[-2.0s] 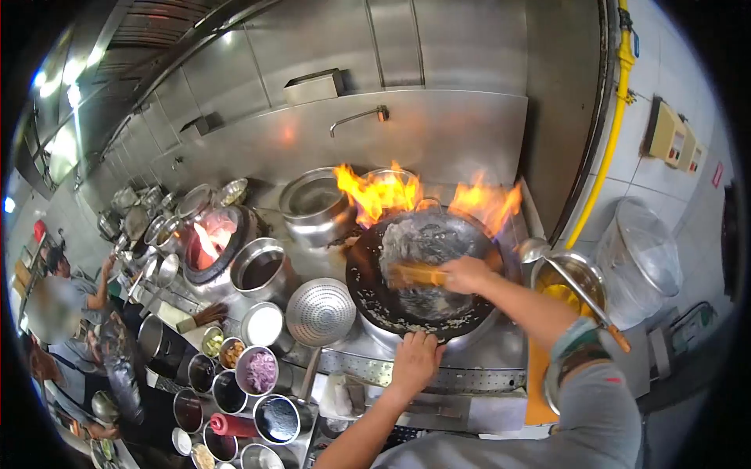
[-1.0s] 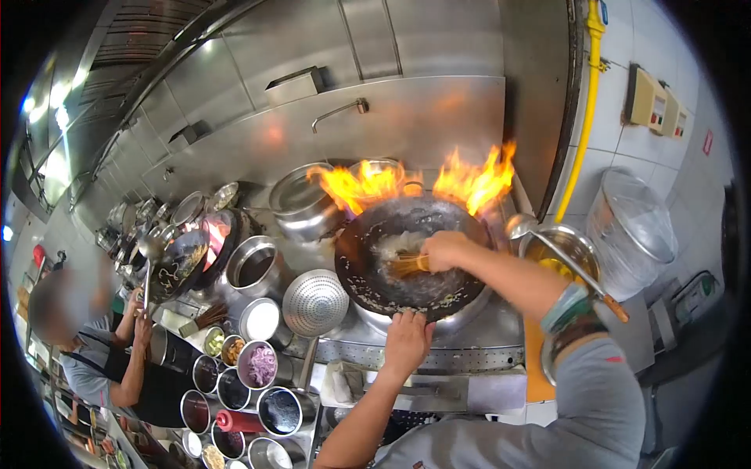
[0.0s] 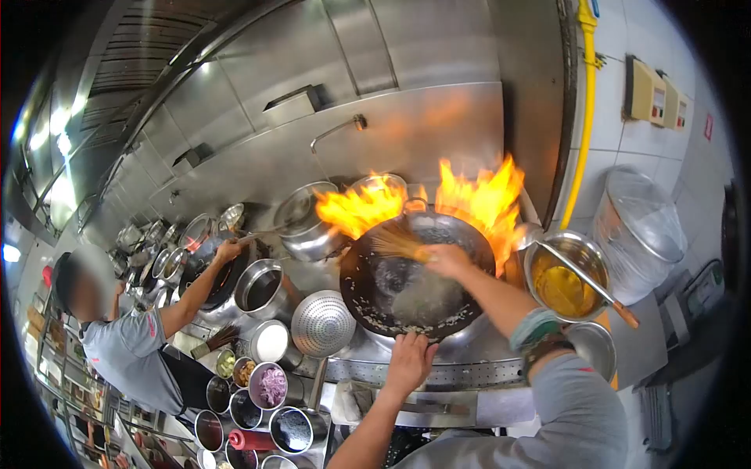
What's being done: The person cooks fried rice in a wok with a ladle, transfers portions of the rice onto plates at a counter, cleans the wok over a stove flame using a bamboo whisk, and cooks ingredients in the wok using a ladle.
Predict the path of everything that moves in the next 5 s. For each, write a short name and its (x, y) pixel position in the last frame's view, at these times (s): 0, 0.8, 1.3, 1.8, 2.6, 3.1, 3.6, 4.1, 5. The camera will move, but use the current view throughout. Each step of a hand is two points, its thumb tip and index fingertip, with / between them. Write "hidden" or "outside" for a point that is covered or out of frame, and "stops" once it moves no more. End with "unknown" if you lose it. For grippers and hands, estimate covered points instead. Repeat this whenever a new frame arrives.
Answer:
bamboo whisk: (401, 246) (424, 309) (441, 318) (421, 304) (473, 290) (469, 274) (458, 265) (439, 272) (459, 301)
right hand: (429, 266)/(424, 251) (461, 317)/(452, 305) (485, 310)/(474, 303) (460, 315)/(447, 304) (506, 292)/(494, 278) (502, 274)/(489, 260) (483, 268)/(479, 258) (459, 277)/(463, 260) (481, 271)/(477, 256)

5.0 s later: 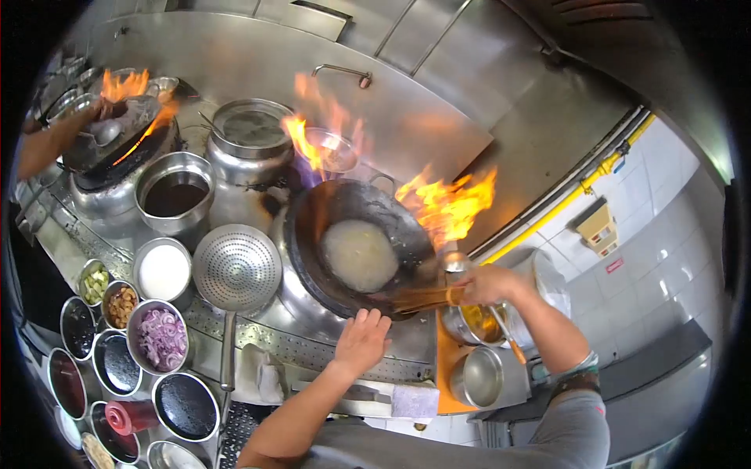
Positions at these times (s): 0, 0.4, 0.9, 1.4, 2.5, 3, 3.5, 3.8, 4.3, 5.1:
black wok: (364, 250) (363, 250) (362, 251) (362, 251) (366, 254) (376, 261) (309, 170) (276, 122) (291, 78) (315, 146)
bamboo whisk: (429, 298) (423, 264) (375, 231) (365, 212) (405, 248) (502, 284) (453, 350) (428, 362) (421, 362) (422, 367)
gray cloth: (261, 375) (261, 375) (270, 370) (256, 361) (366, 316) (344, 330) (279, 233) (265, 167) (287, 100) (274, 173)
left hand: (388, 341)/(386, 326) (388, 343)/(388, 326) (290, 373)/(258, 350) (283, 377)/(252, 358) (370, 297)/(373, 304) (357, 322)/(359, 319) (291, 211)/(294, 213) (272, 142)/(272, 149) (300, 104)/(280, 101) (287, 145)/(292, 147)
right hand: (466, 280)/(460, 266) (446, 274)/(445, 265) (403, 257)/(400, 242) (380, 249)/(379, 233) (441, 279)/(440, 255) (516, 335)/(520, 316) (458, 391)/(462, 378) (425, 396)/(434, 387) (414, 398)/(425, 390) (508, 349)/(518, 337)

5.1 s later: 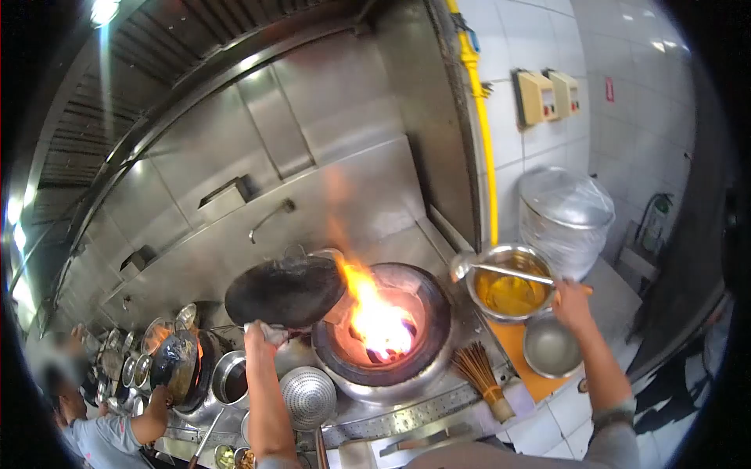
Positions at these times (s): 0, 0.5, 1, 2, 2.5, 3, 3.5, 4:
black wok: (285, 293) (362, 303) (379, 312) (375, 332) stops
steel ladle with wooden handle: (519, 274) (510, 269) (489, 300) (495, 321) (448, 301) (337, 407) outside outside
gray cloth: (270, 335) (342, 375) (351, 394) (382, 405) (357, 461) stops
left hand: (259, 317)/(263, 315) (349, 368)/(336, 356) (364, 392)/(349, 378) (377, 393)/(374, 392) (383, 449)/(350, 449) unknown
right hand: (552, 306)/(554, 286) (554, 298)/(546, 285) (518, 341)/(516, 314) (521, 367)/(519, 340) (469, 337)/(460, 319) (394, 449)/(374, 436) outside outside

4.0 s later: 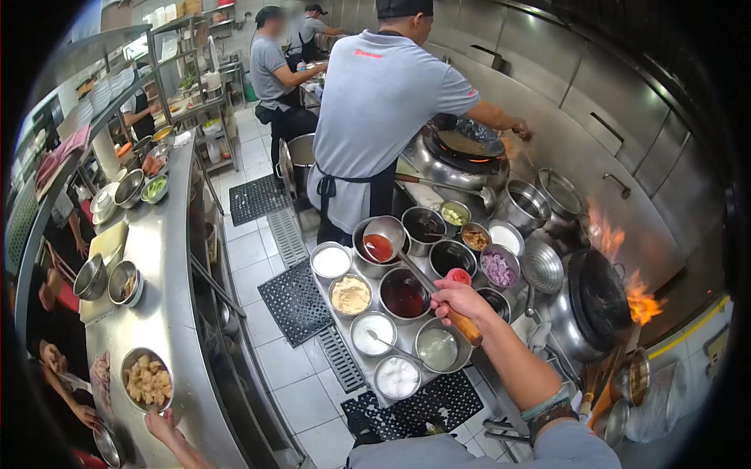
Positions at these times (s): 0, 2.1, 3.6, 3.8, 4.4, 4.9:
steel ladle with wooden handle: (419, 276) (627, 346) (634, 333) (643, 330) (628, 300) (588, 278)
small steel ingredient bowl: (148, 380) (623, 255) hidden hidden hidden hidden
left hand: (152, 404)/(155, 404) (591, 263)/(592, 266) (612, 337)/(613, 326) (612, 339)/(610, 334) (469, 231)/(463, 230) (459, 219)/(453, 222)
right hand: (435, 297)/(433, 285) (626, 377)/(631, 356) (627, 356)/(634, 345) (640, 358)/(641, 348) (636, 344)/(630, 332) (604, 327)/(599, 309)

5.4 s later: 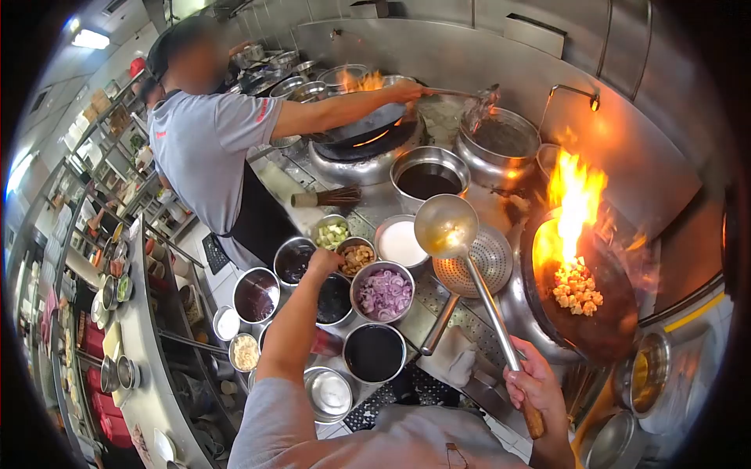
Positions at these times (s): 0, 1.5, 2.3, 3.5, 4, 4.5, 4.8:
steel ladle with wooden handle: (487, 305) (447, 292) (456, 294) (607, 348) (632, 347) (636, 303) (631, 211)
left hand: (342, 262)/(338, 264) (338, 256)/(339, 259) (336, 231)/(337, 227) (356, 208)/(363, 206) (575, 243)/(573, 250) (584, 356)/(577, 354) (586, 363)/(581, 358)
right hand: (510, 375)/(511, 339) (470, 340)/(464, 312) (486, 360)/(482, 329) (599, 395)/(613, 368) (618, 397)/(632, 371) (634, 345)/(641, 320) (629, 245)/(627, 223)

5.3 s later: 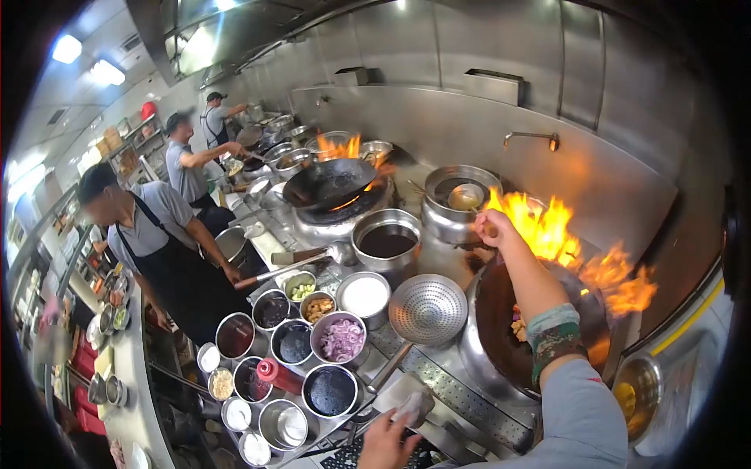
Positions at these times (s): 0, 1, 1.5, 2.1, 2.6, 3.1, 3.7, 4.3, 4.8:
black wok: (542, 322) (542, 322) (542, 322) (542, 322) (542, 322) (542, 322) (542, 322) (546, 329) (539, 339)
steel ladle with wooden handle: (481, 217) (391, 341) (391, 346) (391, 345) (388, 343) (393, 348) (562, 368) (604, 367) (589, 372)
gray cloth: (407, 401) (407, 401) (413, 403) (419, 404) (418, 399) (424, 399) (416, 401) (505, 396) (481, 419)
left hand: (423, 438)/(414, 414) (378, 435)/(374, 414) (419, 414)/(405, 392) (429, 408)/(425, 389) (428, 406)/(427, 387) (430, 409)/(425, 391) (418, 391)/(426, 389) (521, 379)/(522, 380) (492, 409)/(498, 406)
right hand: (477, 219)/(480, 222) (406, 384)/(411, 355) (402, 389)/(406, 362) (399, 389)/(405, 362) (397, 386)/(403, 360) (404, 389)/(407, 367) (556, 415)/(564, 389) (608, 429)/(615, 398) (609, 436)/(609, 406)

